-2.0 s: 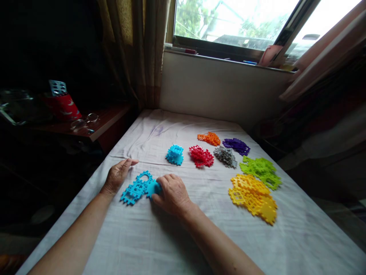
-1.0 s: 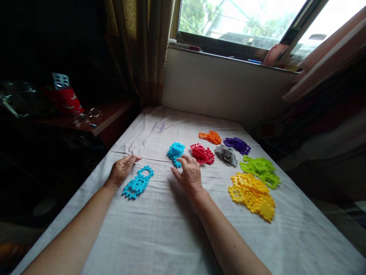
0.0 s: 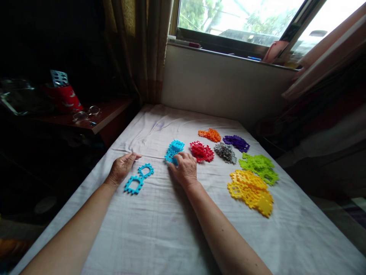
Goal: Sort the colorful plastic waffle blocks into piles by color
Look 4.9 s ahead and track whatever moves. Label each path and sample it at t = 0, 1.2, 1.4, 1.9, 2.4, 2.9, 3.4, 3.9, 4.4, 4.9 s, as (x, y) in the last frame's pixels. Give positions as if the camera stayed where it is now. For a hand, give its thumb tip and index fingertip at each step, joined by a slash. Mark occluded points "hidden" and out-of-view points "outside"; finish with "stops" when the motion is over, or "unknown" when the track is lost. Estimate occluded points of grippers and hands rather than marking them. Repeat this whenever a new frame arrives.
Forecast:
blue arch waffle block: (146, 170) (152, 172) (160, 160) (164, 157) (164, 157) hidden hidden hidden hidden hidden
blue frame waffle block: (134, 185) (134, 185) (134, 185) (134, 185) (167, 158) (166, 158) (166, 158) (166, 158) hidden hidden
pile of yellow waffle blocks: (250, 191) (250, 191) (250, 191) (250, 191) (250, 191) (244, 187) (203, 173) (187, 163) (177, 163) (172, 173)
pile of green waffle blocks: (259, 167) (259, 167) (259, 167) (259, 167) (259, 167) (259, 167) (259, 167) (252, 165) (209, 164) (203, 180)
pile of gray waffle blocks: (225, 153) (225, 153) (225, 153) (225, 153) (225, 153) (225, 153) (225, 153) (225, 153) (211, 147) (193, 157)
left hand: (136, 154)/(140, 157) (136, 154)/(140, 157) (136, 154)/(140, 157) (134, 152)/(139, 156) (134, 152)/(138, 156) (138, 154)/(139, 156) (150, 155)/(146, 151) (197, 190)/(201, 173) (176, 156)/(171, 143) (157, 151)/(155, 143)
right hand: (170, 163)/(173, 159) (152, 179)/(151, 168) (157, 167)/(159, 158) (140, 185)/(145, 174) (162, 165)/(166, 159) (259, 166)/(251, 165) (217, 154)/(212, 154) (272, 154)/(269, 153) (220, 154)/(219, 148) (255, 138)/(250, 137)

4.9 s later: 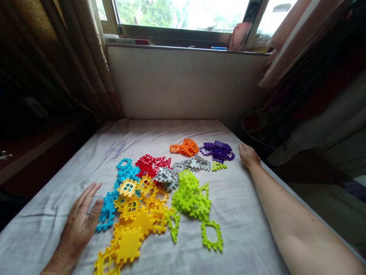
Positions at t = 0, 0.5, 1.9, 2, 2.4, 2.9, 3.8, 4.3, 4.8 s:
pile of yellow waffle blocks: (136, 220) (136, 220) (136, 220) (136, 220) (134, 224) (121, 255) (115, 261) (137, 228) outside
pile of green waffle blocks: (192, 197) (192, 197) (192, 197) (192, 197) (179, 213) (179, 216) (137, 190) (141, 177) (115, 226)
pile of purple waffle blocks: (218, 150) (171, 144) (141, 173) (141, 173) (136, 170) (124, 173) stops
pile of orange waffle blocks: (185, 147) (166, 152) (107, 185) stops
pile of gray waffle blocks: (174, 173) (174, 173) (174, 173) (174, 173) (164, 179) (134, 207) hidden hidden hidden
pile of red waffle blocks: (152, 166) (152, 166) (152, 166) (152, 166) (120, 174) (92, 213) stops
left hand: (99, 202)/(101, 185) (103, 201)/(105, 186) (109, 200)/(107, 184) (110, 200)/(109, 184) (117, 203)/(117, 186) outside/(102, 222) outside/(110, 227) (146, 207)/(147, 182) (90, 194)/(90, 183)
right hand: (239, 143)/(234, 142) (173, 149)/(172, 145) (167, 160)/(166, 155) (196, 155)/(196, 151) (161, 177)/(166, 170) (183, 237)/(188, 194) (155, 180)/(160, 161) (173, 200)/(183, 185) (175, 174)/(179, 163)

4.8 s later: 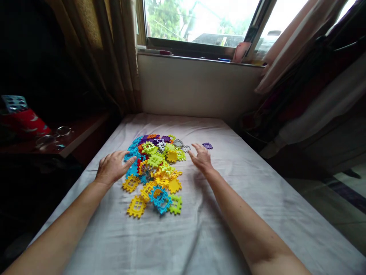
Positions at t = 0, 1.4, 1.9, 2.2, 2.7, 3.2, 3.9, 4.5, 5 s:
blue frame waffle block: (161, 199) (161, 199) (161, 201) (165, 193) (202, 174) (205, 178) (205, 178) hidden hidden
blue frame waffle block: hidden hidden hidden (164, 208) (164, 208) (163, 209) (183, 187) (197, 178) (201, 183)
solid blue waffle block: hidden hidden hidden hidden (125, 181) (125, 181) (124, 180) (131, 182) (176, 199)
left hand: (134, 158)/(129, 154) (125, 179)/(123, 170) (122, 179)/(118, 172) (129, 182)/(121, 173) (129, 184)/(121, 174) (129, 184)/(122, 173) (128, 183)/(121, 173) (135, 189)/(126, 175) (171, 204)/(174, 187)
right hand: (189, 152)/(191, 145) (205, 176)/(202, 170) (160, 219)/(161, 199) (169, 205)/(168, 193) (204, 178)/(205, 173) (161, 220)/(163, 206) (182, 194)/(181, 182) (196, 181)/(197, 173) (175, 200)/(174, 186)

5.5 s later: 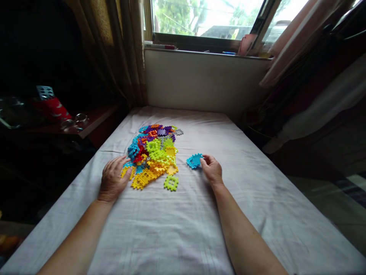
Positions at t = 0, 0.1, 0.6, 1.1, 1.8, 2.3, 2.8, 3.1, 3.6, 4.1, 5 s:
solid blue waffle block: (139, 170) (139, 170) (139, 170) (138, 168) (165, 170) (212, 155) (205, 164) (202, 165) stops
blue window waffle block: hidden hidden hidden hidden (126, 163) (126, 163) (126, 163) (127, 162) (125, 162) (124, 160) (204, 151)
left hand: (130, 167)/(130, 161) (130, 169)/(131, 168) (139, 174)/(136, 165) (136, 173)/(133, 168) (160, 177)/(159, 166) (129, 163)/(126, 156) (127, 165)/(121, 160) (127, 165)/(123, 159) (125, 164)/(120, 159) (124, 162)/(118, 156) (131, 155)/(128, 146)
right hand: (202, 158)/(202, 157) (202, 158)/(202, 156) (201, 161)/(199, 160) (202, 160)/(200, 158) (173, 173)/(172, 165) (215, 156)/(217, 152) (208, 162)/(208, 159) (206, 162)/(205, 160) (213, 150)/(217, 136) (170, 152)/(174, 163) (206, 151)/(207, 148)

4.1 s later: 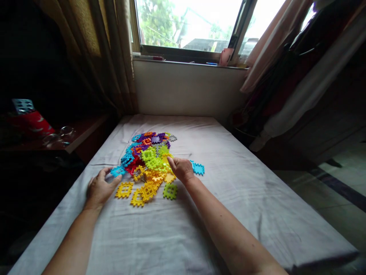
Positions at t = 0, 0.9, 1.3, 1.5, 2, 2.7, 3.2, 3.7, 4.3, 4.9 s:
blue window waffle block: (118, 172) (199, 156) (199, 160) stops
blue frame waffle block: hidden hidden (127, 157) (126, 157) (124, 156) (153, 171) (194, 157) (198, 168) stops
blue arch waffle block: hidden hidden hidden hidden (128, 161) (159, 175) (160, 175) (151, 172) (162, 177) (200, 161)
left hand: (118, 174)/(111, 169) (126, 166)/(122, 157) (123, 161)/(121, 155) (125, 159)/(124, 156) (125, 160)/(120, 161) (149, 174)/(148, 172) (160, 182)/(161, 172) (153, 179)/(153, 175) (161, 185)/(164, 179) (126, 165)/(119, 159)
right hand: (167, 159)/(172, 170) (201, 155)/(201, 152) (203, 157)/(203, 156) (205, 158)/(203, 157) (206, 157)/(203, 157) (184, 164)/(181, 156) (197, 157)/(195, 153) (202, 159)/(200, 159) (169, 174)/(168, 174) (204, 159)/(202, 158)

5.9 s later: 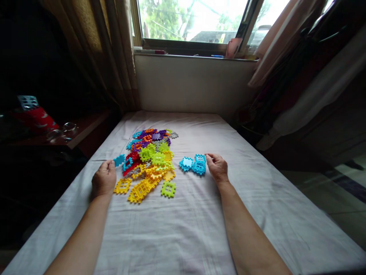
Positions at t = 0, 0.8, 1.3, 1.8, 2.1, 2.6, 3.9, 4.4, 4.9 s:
pile of red waffle blocks: (133, 160) (133, 160) (133, 160) (133, 160) (133, 160) (133, 160) hidden (118, 173) (117, 175)
solid blue waffle block: (120, 160) (160, 176) (200, 152) (202, 157) (199, 158) (199, 158) hidden hidden hidden
blue frame waffle block: (128, 163) (128, 163) (128, 164) (126, 165) (125, 162) (153, 166) (196, 158) stops
left hand: (112, 162)/(113, 162) (154, 173)/(155, 173) (132, 164)/(129, 160) (129, 167)/(128, 166) (127, 166)/(127, 164) (151, 175)/(155, 170) (143, 152)/(138, 144) (130, 152)/(128, 160) (131, 151)/(128, 146)
right hand: (207, 155)/(204, 156) (166, 173)/(164, 176) (206, 151)/(204, 153) (209, 156)/(207, 153) (208, 158)/(205, 154) (182, 162)/(180, 159) (205, 156)/(203, 155) stops

